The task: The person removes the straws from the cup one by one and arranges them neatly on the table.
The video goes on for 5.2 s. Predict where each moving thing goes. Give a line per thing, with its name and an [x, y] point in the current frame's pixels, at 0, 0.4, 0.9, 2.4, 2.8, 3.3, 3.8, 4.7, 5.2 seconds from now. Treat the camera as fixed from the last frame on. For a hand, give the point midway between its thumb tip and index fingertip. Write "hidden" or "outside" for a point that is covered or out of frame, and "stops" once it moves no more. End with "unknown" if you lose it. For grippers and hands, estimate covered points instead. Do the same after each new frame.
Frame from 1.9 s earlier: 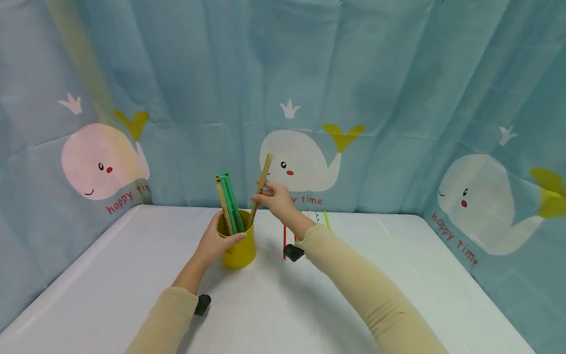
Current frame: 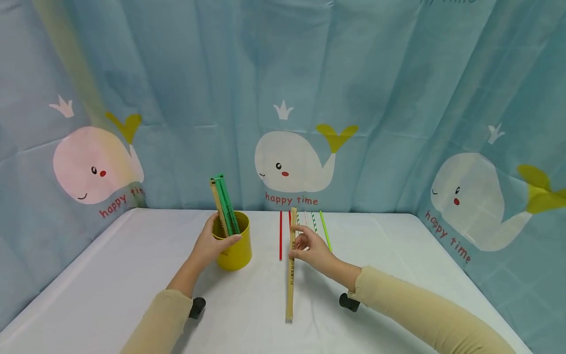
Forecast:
tan paper-wrapped straw: [291, 265] [287, 276] [284, 296] [282, 309] stops
right hand: [284, 241] [278, 253] [273, 273] [273, 293] [272, 279] [258, 227] [231, 208] [225, 211] [233, 211]

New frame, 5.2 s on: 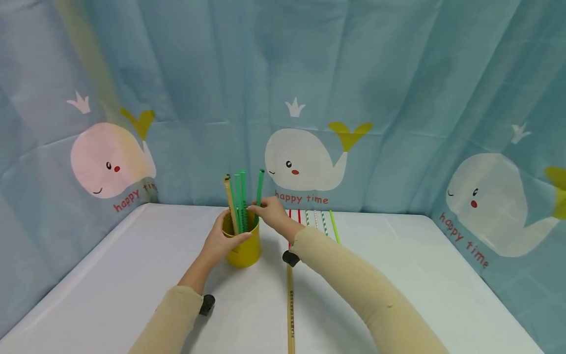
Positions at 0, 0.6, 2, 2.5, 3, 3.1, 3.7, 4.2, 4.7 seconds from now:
green paper-wrapped straw: [258, 204] [272, 195] [314, 226] [322, 234] [321, 250] [320, 257] [316, 290] [312, 306] [311, 310]
right hand: [243, 209] [257, 194] [303, 213] [309, 215] [309, 236] [308, 242] [303, 273] [298, 294] [299, 297]

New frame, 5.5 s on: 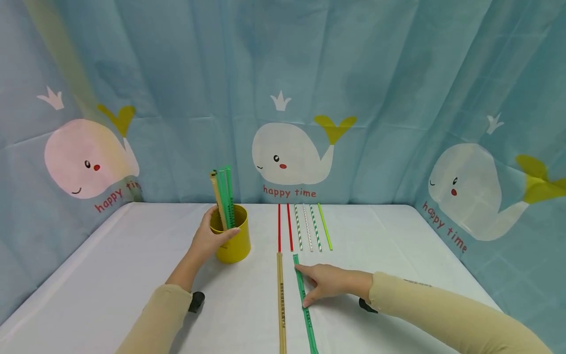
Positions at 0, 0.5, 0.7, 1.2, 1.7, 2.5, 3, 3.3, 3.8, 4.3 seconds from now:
green paper-wrapped straw: hidden hidden hidden hidden hidden [231, 202] [231, 202] [231, 202] [236, 202] [245, 197]
right hand: [292, 288] [293, 288] [291, 288] [289, 276] [264, 234] [234, 201] [225, 198] [226, 198] [229, 198] [236, 194]

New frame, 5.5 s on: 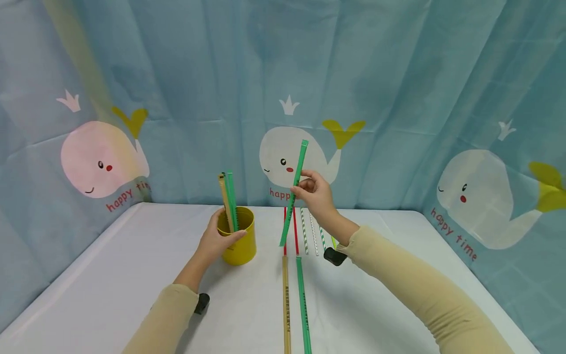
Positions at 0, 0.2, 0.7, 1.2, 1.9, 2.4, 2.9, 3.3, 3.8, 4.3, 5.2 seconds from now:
green paper-wrapped straw: [294, 194] [299, 205] [312, 227] [314, 260] [318, 295] [317, 303] stops
right hand: [288, 180] [294, 185] [301, 209] [302, 243] [304, 277] [303, 292] [301, 285] [301, 282] [293, 289] [293, 285] [249, 211]

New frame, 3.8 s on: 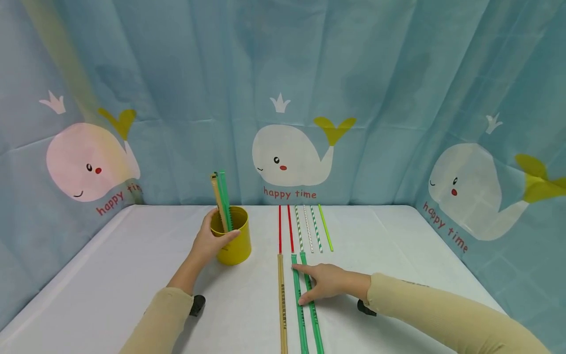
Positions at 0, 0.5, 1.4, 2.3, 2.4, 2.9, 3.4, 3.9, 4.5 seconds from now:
green paper-wrapped straw: [226, 205] [226, 205] [226, 205] [230, 203] [232, 202] [245, 199] [261, 195] [288, 187] [315, 210]
right hand: [289, 287] [288, 283] [242, 211] [220, 207] [222, 208] [233, 209] [247, 199] [277, 188] [306, 198]

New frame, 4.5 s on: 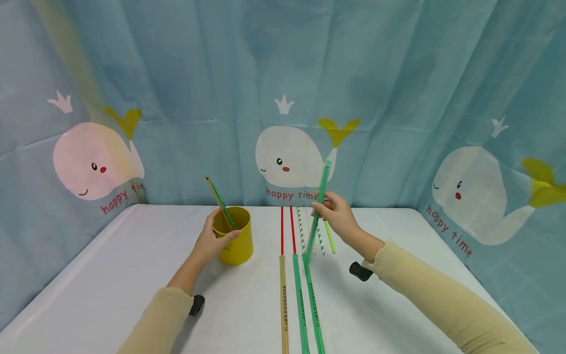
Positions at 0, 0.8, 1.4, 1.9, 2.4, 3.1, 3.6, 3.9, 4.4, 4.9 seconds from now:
green paper-wrapped straw: [317, 211] [327, 239] [329, 260] [328, 296] [328, 304] stops
right hand: [308, 199] [311, 222] [317, 238] [312, 271] [310, 284] [313, 284] [312, 271] [310, 238] [303, 233] [304, 233]

